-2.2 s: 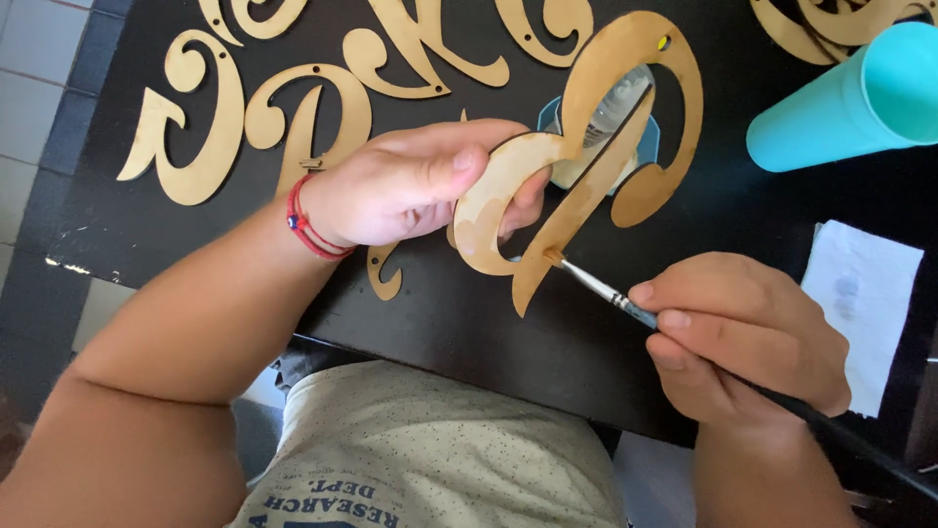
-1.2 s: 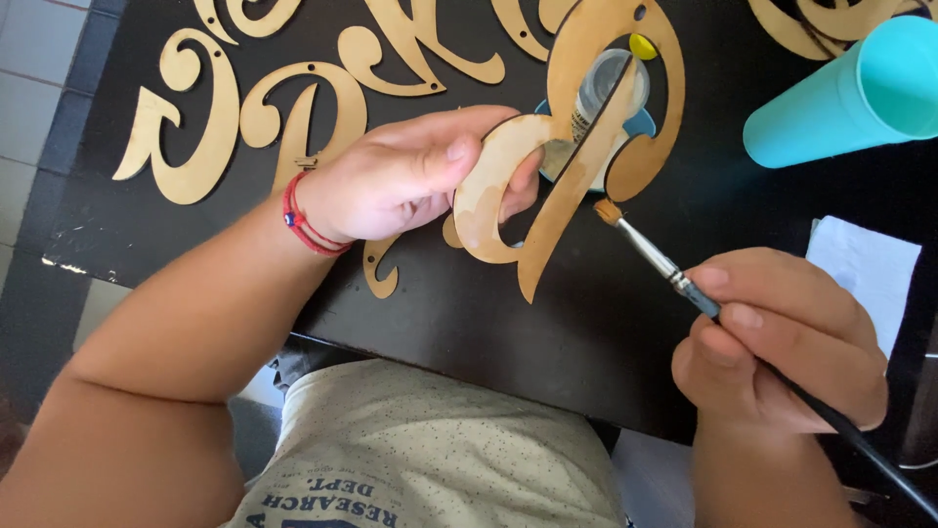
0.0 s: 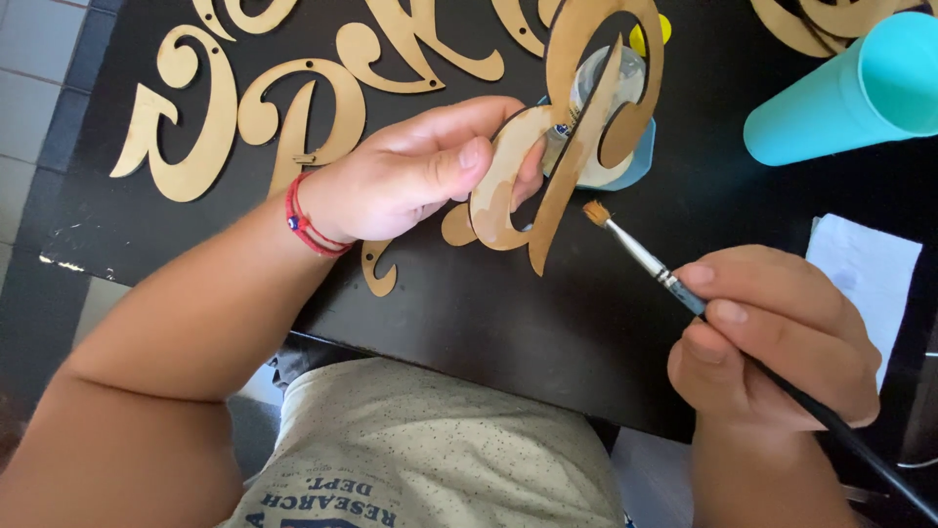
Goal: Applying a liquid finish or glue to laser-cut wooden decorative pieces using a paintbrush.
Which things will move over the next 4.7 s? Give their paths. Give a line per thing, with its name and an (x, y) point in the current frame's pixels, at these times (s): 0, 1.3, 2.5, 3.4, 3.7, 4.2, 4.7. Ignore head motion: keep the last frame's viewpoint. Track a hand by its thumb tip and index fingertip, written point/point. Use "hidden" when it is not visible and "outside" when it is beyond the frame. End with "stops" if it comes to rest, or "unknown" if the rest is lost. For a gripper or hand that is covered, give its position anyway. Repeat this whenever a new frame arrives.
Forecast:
black-handled paintbrush: (769, 370) (768, 367) (747, 360) (741, 362) (741, 362) (741, 362) (759, 365)
left hand: (484, 154)/(524, 182) (483, 150)/(528, 174) (493, 175)/(528, 190) (499, 191)/(526, 203) stops
right hand: (699, 328)/(726, 316) (701, 324)/(726, 311) (667, 308)/(687, 300) (659, 313)/(679, 305) (662, 314)/(678, 303) (659, 318)/(684, 307) (692, 331)/(717, 314)

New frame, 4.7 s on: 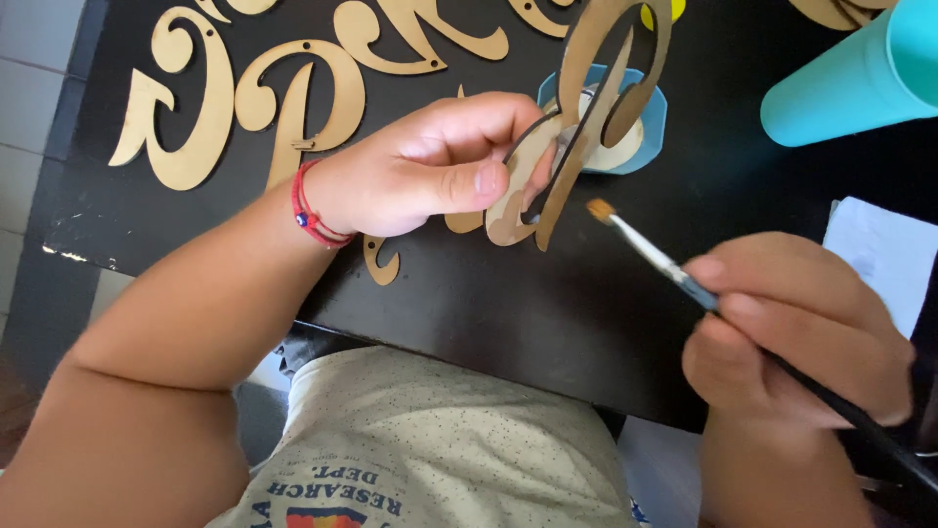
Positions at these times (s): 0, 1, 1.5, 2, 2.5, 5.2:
wooden letter B cutout: (583, 129) (477, 64) (442, 63) (423, 62) (411, 62) hidden
black-handled paintbrush: (777, 359) (825, 252) (549, 157) (738, 49) (712, 109) hidden
clear plastic glue bottle: (575, 106) (575, 106) (549, 142) (583, 72) (602, 104) hidden
left hand: (498, 181)/(530, 191) (292, 20)/(378, 81) unknown
right hand: (705, 323)/(732, 306) (764, 208)/(730, 189) (576, 180)/(540, 104) (638, 50)/(732, 92) (624, 132)/(656, 93) unknown

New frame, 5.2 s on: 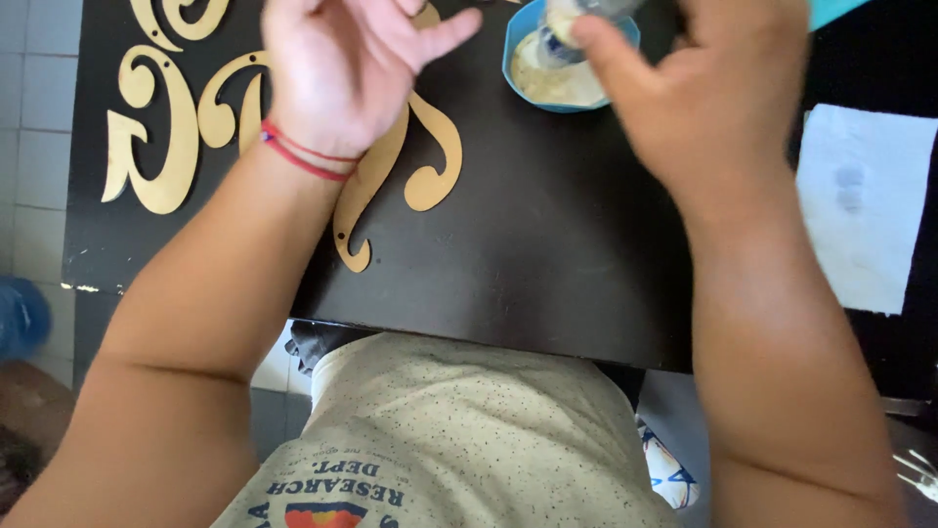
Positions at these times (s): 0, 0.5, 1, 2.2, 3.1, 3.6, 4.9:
wooden letter B cutout: hidden hidden (349, 11) outside outside outside (458, 67)
black-handled paintbrush: hidden hidden (773, 4) (621, 252) (640, 196) (625, 220) (651, 256)

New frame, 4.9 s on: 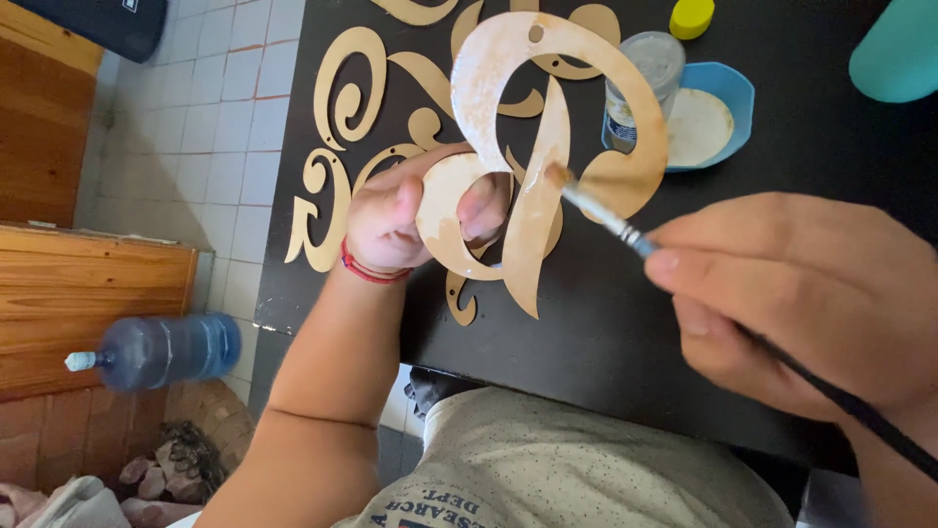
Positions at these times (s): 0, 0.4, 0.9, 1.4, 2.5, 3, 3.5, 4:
wooden letter B cutout: (545, 158) (547, 164) (551, 162) (553, 157) (568, 193) (576, 165) (603, 144) (606, 161)
black-handled paintbrush: (747, 331) (746, 375) (739, 354) (744, 390) (792, 349) (791, 346) (670, 393) (722, 362)
left hand: (416, 191)/(463, 224) (417, 194)/(465, 227) (424, 198)/(469, 229) (423, 192)/(471, 226) (443, 211)/(482, 242) (450, 215)/(513, 214) (497, 236)/(552, 214) (487, 251)/(546, 229)
right hand: (693, 275)/(654, 263) (666, 315)/(630, 304) (653, 295)/(622, 271) (645, 329)/(622, 314) (730, 284)/(689, 278) (737, 293)/(707, 277) (598, 337)/(584, 314) (650, 316)/(625, 270)

